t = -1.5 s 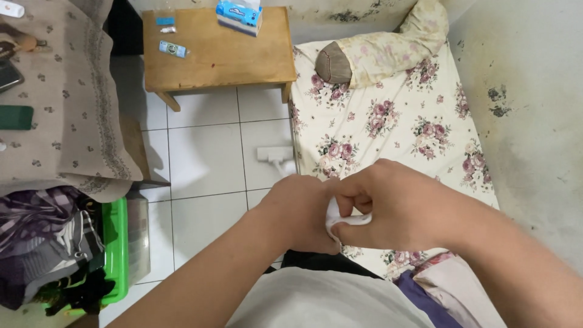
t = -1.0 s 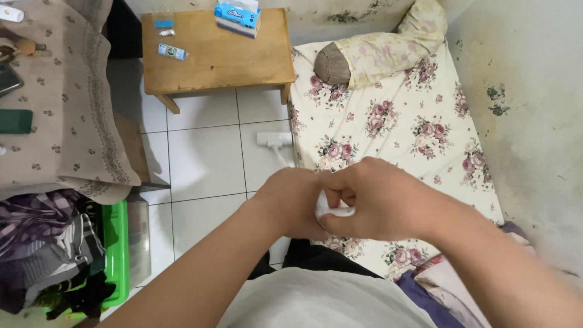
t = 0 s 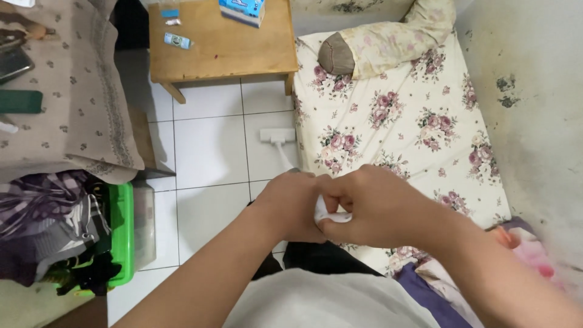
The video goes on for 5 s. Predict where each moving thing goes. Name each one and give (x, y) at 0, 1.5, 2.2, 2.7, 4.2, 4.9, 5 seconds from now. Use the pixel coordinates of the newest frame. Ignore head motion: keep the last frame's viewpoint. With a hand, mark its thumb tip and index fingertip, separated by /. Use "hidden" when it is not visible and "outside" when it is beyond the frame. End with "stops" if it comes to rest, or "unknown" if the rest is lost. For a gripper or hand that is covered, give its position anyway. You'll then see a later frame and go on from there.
white stick vacuum cleaner: (291, 168) (288, 215) (228, 265) (195, 278) (170, 162) (163, 138) (154, 139)
left hand: (320, 237)/(324, 205) (315, 285)/(320, 243) outside/(277, 286) outside/(241, 294) (215, 229)/(226, 193) (205, 207)/(214, 180) (197, 215)/(207, 189)
right hand: (329, 226)/(336, 207) (327, 294)/(346, 280) outside outside (196, 225)/(216, 210) (191, 191)/(203, 172) (180, 195)/(203, 179)

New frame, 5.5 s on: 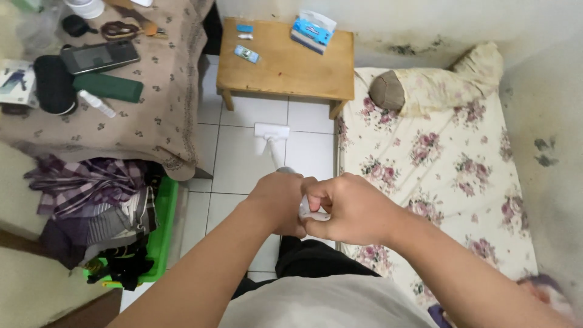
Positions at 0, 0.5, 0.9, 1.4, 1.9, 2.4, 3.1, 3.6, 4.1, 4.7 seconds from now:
white stick vacuum cleaner: (282, 168) (261, 200) (234, 230) (226, 233) (215, 232) (203, 233) (197, 204) (192, 184) (192, 178) (187, 174)
left hand: (298, 234)/(308, 202) (281, 278)/(292, 239) (250, 317)/(270, 274) (243, 310)/(263, 271) (240, 305)/(257, 268) (229, 317)/(241, 272) (224, 288)/(231, 252) (212, 268)/(225, 229) (210, 251)/(224, 220) (209, 244)/(230, 213)
right hand: (311, 224)/(326, 212) (290, 277)/(312, 269) (258, 322)/(275, 306) (244, 320)/(267, 310) (241, 316)/(267, 308) (229, 321)/(250, 303) (223, 285)/(246, 270) (209, 255)/(231, 245) (212, 244)/(229, 236) (212, 235)/(230, 229)

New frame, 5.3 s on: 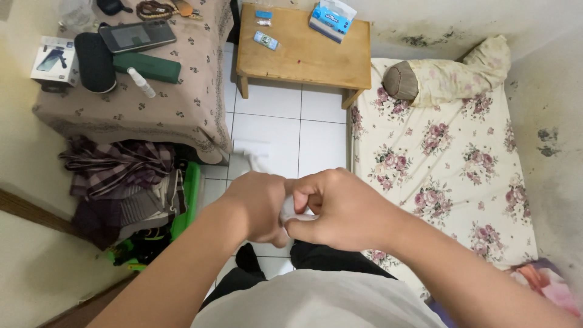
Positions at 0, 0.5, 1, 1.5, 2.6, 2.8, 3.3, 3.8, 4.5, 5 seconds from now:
white stick vacuum cleaner: (257, 168) (253, 170) (257, 165) (247, 194) (218, 269) (226, 289) outside outside outside outside
left hand: (273, 245)/(283, 211) (270, 255)/(284, 218) (272, 231)/(288, 197) (267, 265)/(278, 230) outside/(264, 302) outside/(271, 319) outside outside outside outside
right hand: (295, 229)/(310, 221) (292, 234)/(308, 228) (290, 225)/(305, 215) (273, 265)/(292, 251) outside outside outside outside outside outside

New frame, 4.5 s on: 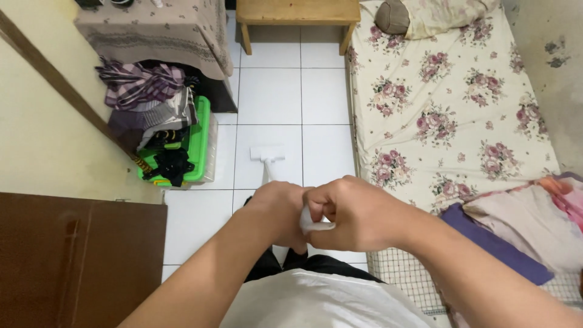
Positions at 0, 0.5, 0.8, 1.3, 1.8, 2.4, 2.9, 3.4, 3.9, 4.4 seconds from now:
white stick vacuum cleaner: (271, 178) (276, 187) (256, 193) (225, 182) (191, 185) (173, 191) (157, 180) (175, 161) (177, 159) (175, 168)
left hand: (297, 254)/(304, 222) (321, 265)/(315, 196) (284, 252)/(289, 220) (254, 239)/(266, 191) (231, 248)/(237, 210) (211, 253)/(223, 216) (193, 248)/(207, 215) (198, 223)/(218, 189) (209, 217)/(223, 176) (220, 236)/(226, 196)
right hand: (314, 242)/(333, 228) (311, 245)/(332, 233) (290, 251)/(312, 243) (245, 238)/(265, 229) (221, 240)/(243, 230) (194, 248)/(216, 238) (180, 235)/(202, 225) (182, 225)/(198, 204) (197, 218)/(203, 193) (202, 228)/(208, 203)

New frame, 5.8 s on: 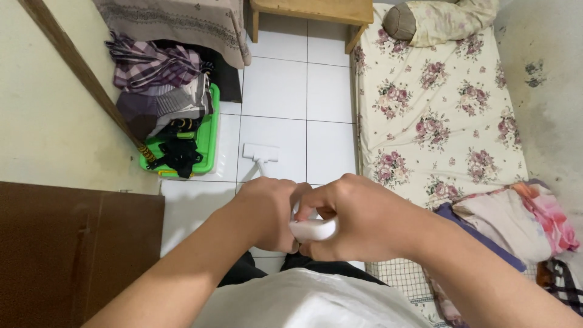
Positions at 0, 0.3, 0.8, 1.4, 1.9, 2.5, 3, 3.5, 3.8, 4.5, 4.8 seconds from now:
white stick vacuum cleaner: (264, 174) (272, 164) (273, 190) (268, 191) (276, 191) (285, 191) (305, 198) (322, 207) (332, 195) (357, 208) (365, 203)
left hand: (292, 254)/(300, 211) (288, 228)/(291, 195) (299, 264)/(302, 221) (298, 271)/(303, 230) (301, 263)/(300, 226) (310, 262)/(307, 218) (322, 268)/(323, 223) (350, 289)/(345, 244) (343, 262)/(348, 221) (368, 268)/(373, 229) (380, 277)/(381, 227)
right hand: (306, 253)/(304, 228) (298, 233)/(297, 212) (324, 268)/(313, 248) (322, 275)/(312, 254) (315, 273)/(307, 250) (318, 266)/(312, 244) (333, 277)/(327, 254) (382, 296)/(369, 268) (379, 273)/(366, 246) (413, 287)/(399, 264) (436, 293)/(416, 268)

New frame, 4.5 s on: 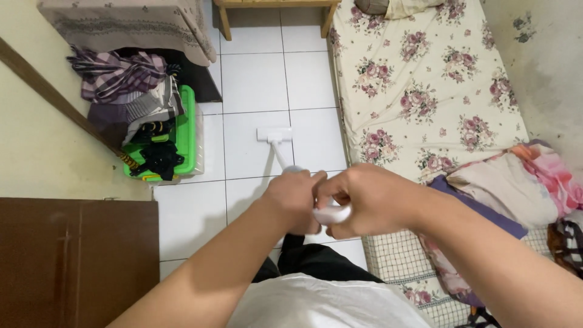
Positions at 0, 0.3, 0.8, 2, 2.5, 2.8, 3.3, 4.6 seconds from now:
white stick vacuum cleaner: (289, 169) (293, 163) (291, 124) (367, 111) (368, 96) (375, 96) (383, 98) (390, 96)
left hand: (313, 229)/(318, 191) (321, 234)/(324, 188) (310, 185)/(315, 148) (387, 181)/(387, 145) (406, 171)/(390, 129) (418, 162)/(400, 128) (415, 159)/(407, 132) (434, 170)/(416, 136)
right hand: (335, 234)/(324, 215) (350, 234)/(336, 215) (326, 178)/(319, 163) (429, 158)/(414, 142) (440, 137)/(422, 126) (433, 124)/(438, 120) (442, 125)/(451, 121) (449, 129)/(453, 122)

